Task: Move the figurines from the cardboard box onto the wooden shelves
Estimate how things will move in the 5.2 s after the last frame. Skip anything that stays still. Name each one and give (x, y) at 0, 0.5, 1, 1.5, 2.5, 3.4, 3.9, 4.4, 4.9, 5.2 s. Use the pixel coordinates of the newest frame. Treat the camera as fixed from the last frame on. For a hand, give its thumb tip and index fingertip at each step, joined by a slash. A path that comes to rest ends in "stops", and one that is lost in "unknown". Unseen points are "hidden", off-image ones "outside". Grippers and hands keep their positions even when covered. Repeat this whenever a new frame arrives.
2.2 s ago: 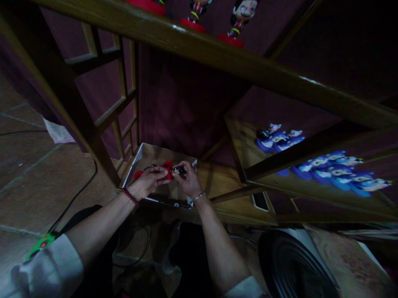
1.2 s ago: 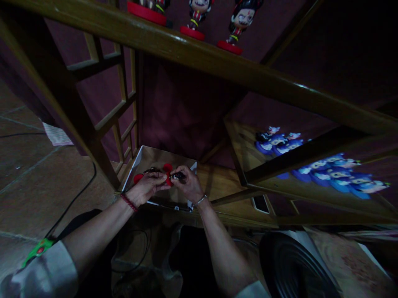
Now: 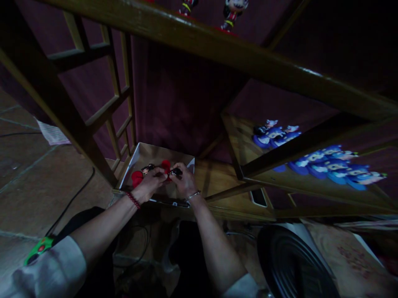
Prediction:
black-haired figurine with red base: (174, 173) (173, 175) (169, 177) (168, 179) (169, 178) (169, 178) (170, 181) (176, 179) (184, 191) hidden
left hand: (170, 176)/(166, 175) (169, 181)/(169, 178) (165, 183)/(166, 180) (165, 183)/(167, 181) (163, 180)/(166, 180) (163, 180)/(166, 176) (163, 184)/(167, 178) (170, 192)/(170, 181) (161, 214)/(161, 184) unknown
right hand: (171, 176)/(172, 170) (173, 179)/(171, 173) (171, 182)/(166, 176) (172, 183)/(167, 177) (170, 182)/(167, 178) (172, 183)/(168, 177) (172, 184)/(170, 177) (178, 185)/(177, 161) (191, 207)/(187, 157) unknown

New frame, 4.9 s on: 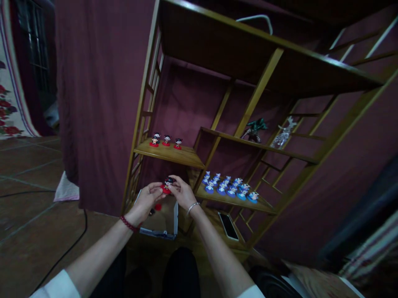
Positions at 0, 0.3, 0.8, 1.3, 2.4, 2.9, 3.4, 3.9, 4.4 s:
black-haired figurine with red base: (167, 185) (170, 174) (170, 158) (170, 150) (175, 145) (172, 144) stops
left hand: (163, 189)/(162, 185) (166, 180)/(164, 174) (168, 164)/(166, 159) (167, 155)/(167, 150) (170, 152)/(173, 149) (173, 157)/(173, 151) (175, 158)/(170, 148) stops
right hand: (169, 187)/(168, 177) (172, 177)/(170, 166) (172, 163)/(171, 150) (174, 156)/(175, 142) (173, 151)/(174, 147) (171, 149)/(173, 145) (167, 148)/(171, 144) stops

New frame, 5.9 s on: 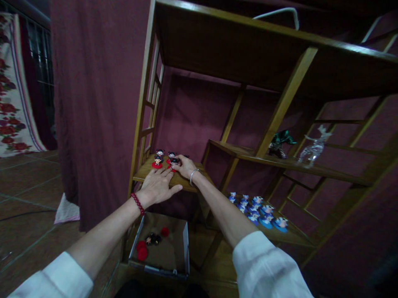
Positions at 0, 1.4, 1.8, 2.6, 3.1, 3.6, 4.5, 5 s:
left hand: (183, 186)/(175, 172) (182, 185)/(175, 173) (182, 186)/(176, 173) (182, 185)/(176, 172) (183, 186)/(176, 172) (183, 187)/(176, 172) (182, 186)/(175, 173) (177, 192)/(175, 179)
right hand: (173, 167)/(173, 160) (173, 166)/(170, 160) (173, 167)/(170, 160) (173, 168)/(170, 160) (180, 171)/(178, 159) (177, 176)/(176, 164) (179, 176)/(177, 167) (185, 180)/(182, 171)

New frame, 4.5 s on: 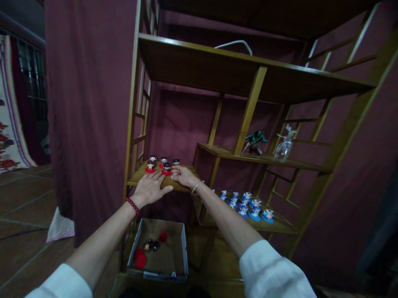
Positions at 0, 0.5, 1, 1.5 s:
left hand: (172, 186)/(166, 175) (168, 192)/(167, 180) (164, 209)/(170, 193) (162, 228)/(170, 218)
right hand: (170, 179)/(169, 170) (175, 180)/(173, 173) (175, 196)/(167, 191) (169, 220)/(160, 217)

